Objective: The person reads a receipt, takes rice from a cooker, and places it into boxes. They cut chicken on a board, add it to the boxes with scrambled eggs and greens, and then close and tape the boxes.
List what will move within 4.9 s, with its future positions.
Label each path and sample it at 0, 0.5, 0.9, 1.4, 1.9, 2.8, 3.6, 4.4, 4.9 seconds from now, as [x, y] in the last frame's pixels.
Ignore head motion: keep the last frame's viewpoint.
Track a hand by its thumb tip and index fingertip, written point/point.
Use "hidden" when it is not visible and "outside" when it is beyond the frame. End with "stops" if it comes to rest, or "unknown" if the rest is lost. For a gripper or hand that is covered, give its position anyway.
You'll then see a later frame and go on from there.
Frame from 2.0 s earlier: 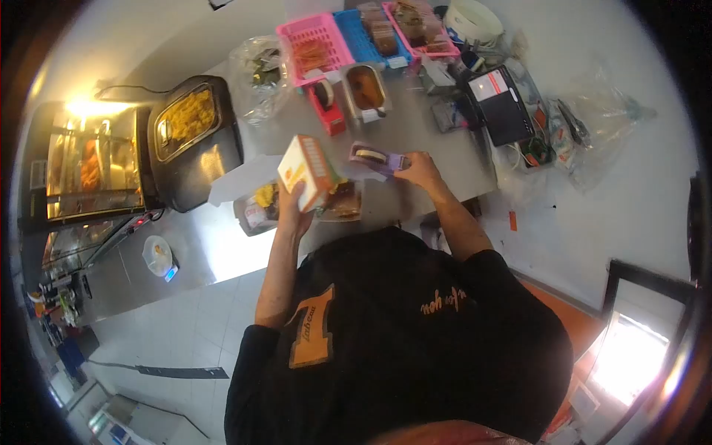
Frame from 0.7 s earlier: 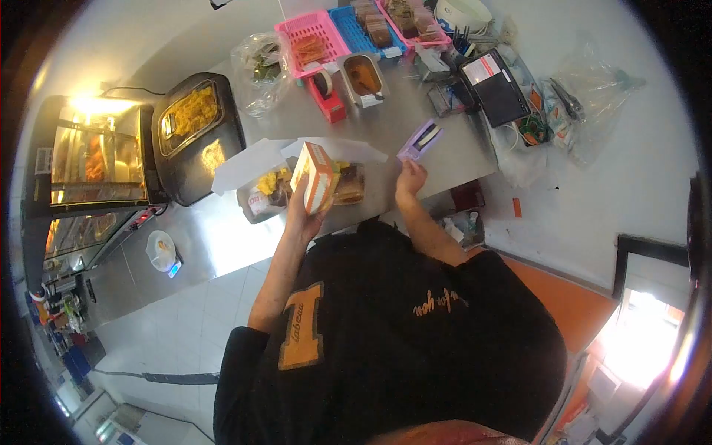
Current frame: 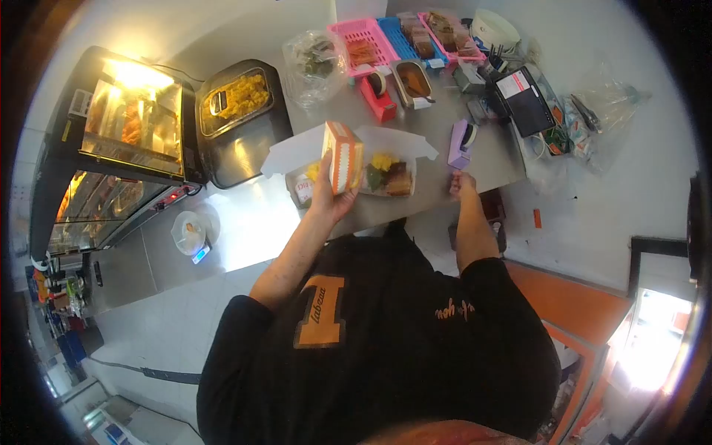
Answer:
small white, yellow and green carton: [342, 158] [364, 155] [400, 167] [493, 170] [494, 158] stops
orange Mang Katsu meal box: [387, 175] [387, 175] [387, 175] [387, 175] [403, 174] [414, 180] [418, 183] [406, 175] [399, 159]
left hand: [325, 152]/[345, 153] [340, 149]/[368, 148] [384, 161]/[406, 166] [358, 214]/[358, 218] [374, 191]/[366, 185] [391, 174]/[384, 178] [402, 210]/[420, 185] [406, 201]/[405, 175] [403, 187]/[401, 158]
right hand: [455, 167]/[454, 170] [373, 175]/[388, 178] [435, 164]/[433, 144] [501, 171]/[499, 169] [412, 170]/[403, 157] [441, 167]/[438, 165] [440, 199]/[432, 188] [469, 170]/[469, 171] [411, 176]/[416, 186]

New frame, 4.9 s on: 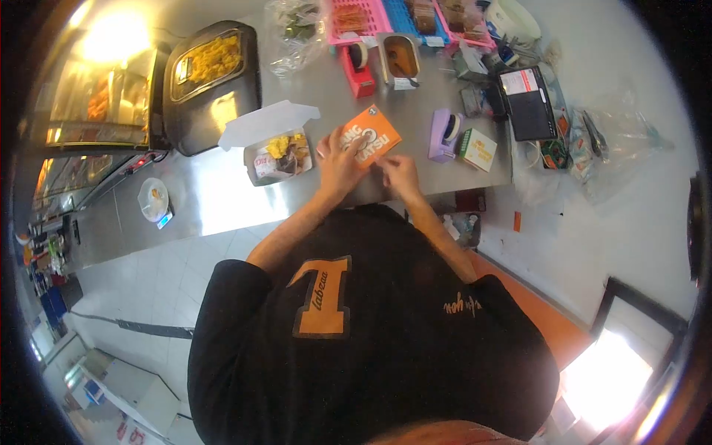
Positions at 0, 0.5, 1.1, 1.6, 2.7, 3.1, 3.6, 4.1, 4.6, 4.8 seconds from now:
orange Mang Katsu meal box: [365, 138] [375, 146] stops
orange Mang Katsu meal box: [278, 155] [278, 155] [283, 161] [285, 166] [294, 181] [295, 163] [294, 154] [312, 145] [396, 126] [409, 123]
left hand: [365, 169]/[366, 138] [356, 151]/[343, 125] [276, 176]/[247, 161] [255, 172]/[254, 166] [290, 202]/[302, 173] [301, 190]/[306, 165] [297, 181]/[298, 155] [314, 170]/[295, 127] [394, 152]/[378, 109] [408, 154]/[402, 111]
right hand: [377, 158]/[382, 169] [385, 148]/[399, 136] [308, 158]/[313, 146] [313, 144]/[321, 140] [323, 189]/[303, 173] [327, 170]/[313, 164] [320, 174]/[312, 161] [450, 135]/[447, 139] [439, 162]/[436, 163] [447, 157]/[439, 164]

